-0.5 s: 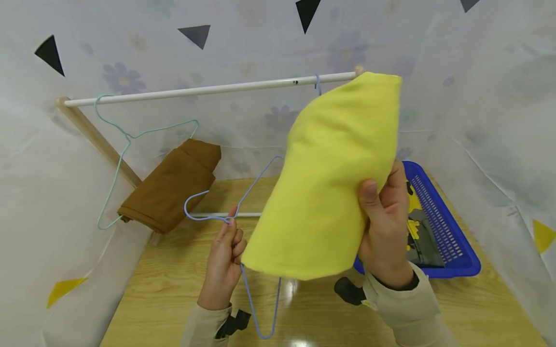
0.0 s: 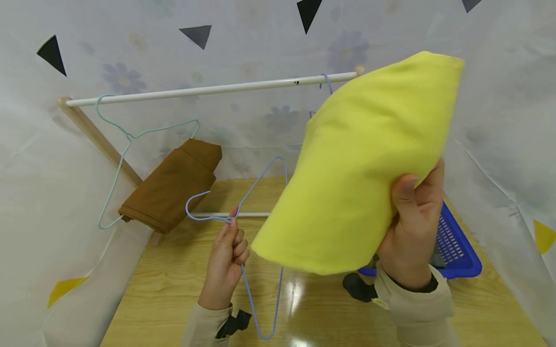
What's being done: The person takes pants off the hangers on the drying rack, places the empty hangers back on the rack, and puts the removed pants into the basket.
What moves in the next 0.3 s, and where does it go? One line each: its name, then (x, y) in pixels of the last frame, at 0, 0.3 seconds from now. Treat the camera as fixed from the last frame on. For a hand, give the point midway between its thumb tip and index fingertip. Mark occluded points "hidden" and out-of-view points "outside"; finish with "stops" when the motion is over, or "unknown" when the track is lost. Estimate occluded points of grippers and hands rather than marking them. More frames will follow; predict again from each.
folded yellow pants: (356, 166) (385, 156)
right hand: (414, 160) (439, 155)

